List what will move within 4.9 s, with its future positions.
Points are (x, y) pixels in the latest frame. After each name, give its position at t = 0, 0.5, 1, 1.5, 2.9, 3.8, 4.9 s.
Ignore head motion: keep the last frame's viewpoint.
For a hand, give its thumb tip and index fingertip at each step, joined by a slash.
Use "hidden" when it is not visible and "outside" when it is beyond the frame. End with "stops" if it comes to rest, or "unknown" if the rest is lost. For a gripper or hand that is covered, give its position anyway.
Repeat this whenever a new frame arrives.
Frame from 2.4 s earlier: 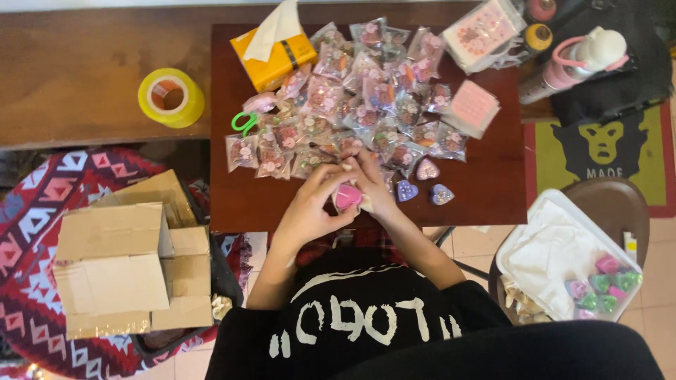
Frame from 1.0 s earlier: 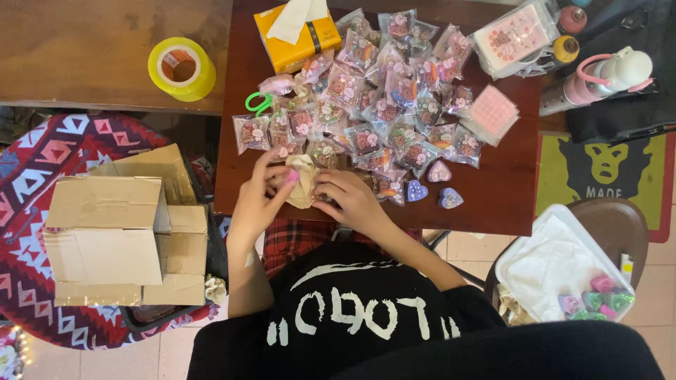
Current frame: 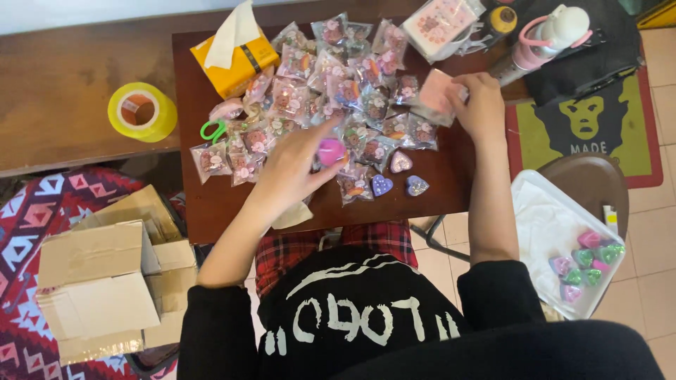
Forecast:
bright pink heart-shaped box: (331, 152) (377, 120) (415, 108) (415, 134) (351, 128) (374, 117) (361, 133)
stack of pink checked bags: (437, 96) (434, 93) (437, 92) (441, 91) (453, 101) stops
small pink checked bag: hidden hidden hidden (438, 123) (370, 88) (335, 107) (333, 118)
left hand: (341, 163)/(333, 117) (380, 131)/(392, 87) (417, 122)/(423, 103) (418, 148)/(423, 137) (354, 143)/(352, 102) (327, 116)/(301, 92) (333, 125)/(316, 114)
right hand: (450, 94)/(455, 82) (451, 86)/(458, 81) (445, 89)/(446, 86) (438, 98)/(442, 84) (373, 153)/(374, 119) (384, 123)/(385, 111) (368, 132)/(369, 129)

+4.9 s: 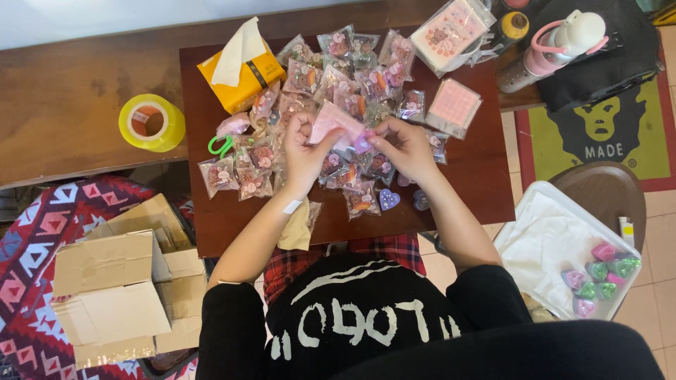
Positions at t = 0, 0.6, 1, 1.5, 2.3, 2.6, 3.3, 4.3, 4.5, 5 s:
bright pink heart-shaped box: (364, 140) (372, 134) (350, 138) (355, 142) (363, 148) (364, 147) (362, 148) hidden hidden hidden
small pink checked bag: (337, 126) (349, 135) (340, 138) (336, 142) (362, 150) stops
left hand: (337, 132)/(320, 122) (359, 149)/(337, 116) (354, 147)/(336, 115) (351, 151)/(334, 137) (347, 142)/(346, 135) (348, 142)/(347, 139) (349, 143)/(347, 143) (344, 142)/(349, 135) (343, 145)/(350, 142) (347, 144)/(352, 140)
right hand: (372, 139)/(372, 136) (377, 135)/(385, 130) (370, 151)/(366, 134) (376, 140)/(391, 128) (376, 148)/(381, 141) stops

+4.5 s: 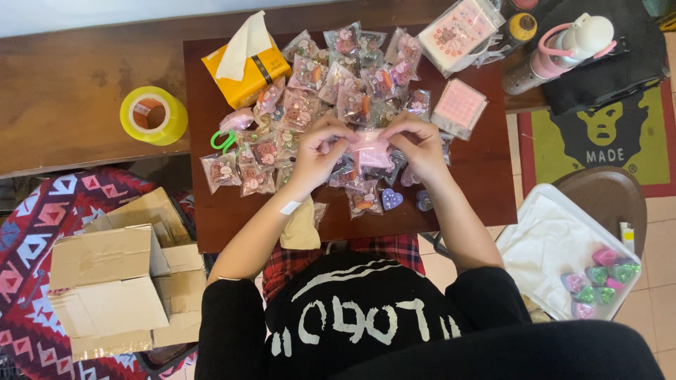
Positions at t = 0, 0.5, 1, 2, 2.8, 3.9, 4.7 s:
crumpled beige tissue: (300, 227) (300, 227) (300, 227) (300, 227) (300, 227) (300, 227) (285, 185)
small pink checked bag: (369, 149) (369, 149) (372, 146) (365, 120) (336, 119) hidden hidden
pale pink and blue heart-shaped box: (409, 176) (409, 176) (409, 176) (409, 176) hidden (408, 165) (321, 209)
left hand: (346, 141)/(353, 139) (350, 141)/(354, 137) (354, 148)/(354, 122) (350, 147)/(344, 111) (279, 101)/(279, 89) (316, 175)/(307, 152) (273, 176)/(271, 165)
right hand: (388, 136)/(385, 137) (384, 140)/(382, 134) (387, 140)/(390, 115) (390, 133)/(395, 129) (351, 130)/(357, 127) (406, 174)/(408, 150) (325, 216)/(322, 196)

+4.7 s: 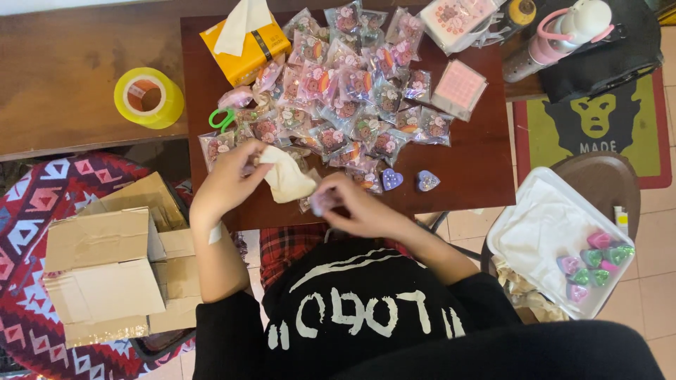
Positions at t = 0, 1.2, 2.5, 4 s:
crumpled beige tissue: (285, 175) (330, 156) (390, 118) hidden
pale pink and blue heart-shaped box: (321, 201) (346, 160) (464, 157) (462, 160)
left hand: (272, 167)/(270, 155) (325, 165)/(330, 148) (393, 117)/(382, 116) (431, 113)/(433, 111)
right hand: (325, 208)/(323, 187) (341, 177)/(355, 153) (458, 166)/(474, 146) (447, 99)/(453, 83)

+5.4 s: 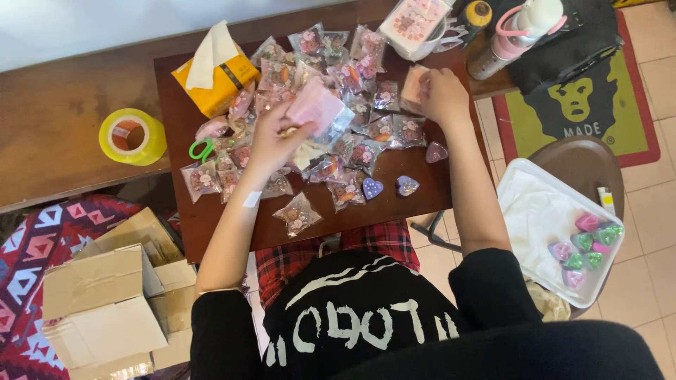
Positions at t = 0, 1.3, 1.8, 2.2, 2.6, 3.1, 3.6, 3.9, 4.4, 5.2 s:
crumpled beige tissue: (307, 152) (296, 154) (299, 160) (302, 163) (303, 165) (306, 170) (312, 172) (310, 169) (312, 171) (300, 172)
pale pink and blue heart-shaped box: (436, 153) (345, 161) (321, 142) (320, 134) (321, 136) (316, 141) hidden hidden hidden hidden
small pink checked bag: (319, 110) (289, 116) (284, 124) (291, 136) (291, 138) (289, 139) (296, 138) (291, 129) (304, 133) (325, 146)
left hand: (312, 130)/(301, 103) (292, 130)/(290, 126) (292, 141)/(287, 134) (296, 145)/(290, 137) (301, 149)/(295, 140) (304, 153)/(297, 140) (314, 156)/(310, 143) (305, 146)/(297, 129) (316, 151)/(309, 134) (307, 148)/(306, 142)
right hand: (423, 93)/(425, 83) (348, 174)/(356, 126) (328, 147)/(335, 114) (337, 133)/(332, 118) (335, 136)/(331, 121) (327, 142)/(327, 124) (311, 149)/(316, 123) (313, 152)/(312, 135) (328, 131)/(325, 118) (335, 137)/(334, 128)

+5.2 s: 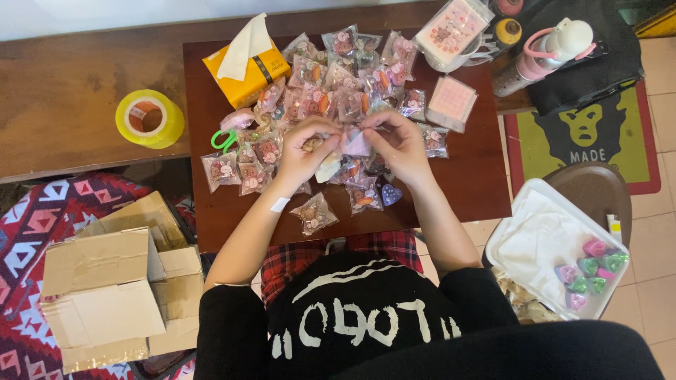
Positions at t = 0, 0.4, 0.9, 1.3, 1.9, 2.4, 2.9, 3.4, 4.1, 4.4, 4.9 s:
crumpled beige tissue: (327, 165) (330, 168) (330, 171) (332, 175) (335, 176) (336, 176) (334, 172) (337, 172) (337, 166) (334, 165) (218, 106)
small pink checked bag: (356, 141) (355, 142) (356, 147) (357, 149) (356, 152) (357, 151) (354, 148) (362, 127) (358, 119) (372, 119) (294, 125)
left hand: (338, 141)/(338, 135) (334, 138)/(332, 138) (339, 143)/(335, 138) (337, 142)/(339, 132) (336, 145)/(337, 139) (337, 140)/(340, 137) (339, 137)/(340, 126) (347, 150)/(345, 147) (342, 140)/(339, 133) (347, 148)/(347, 133) (185, 105)/(195, 91)
right hand: (367, 134)/(367, 125) (375, 129)/(376, 119) (373, 133)/(374, 123) (378, 136)/(379, 139) (380, 141)/(378, 141) (382, 142)/(377, 142) (375, 142)/(376, 128) (389, 126)/(397, 110) (373, 142)/(379, 120) (376, 138)/(378, 122) (306, 133)/(298, 116)

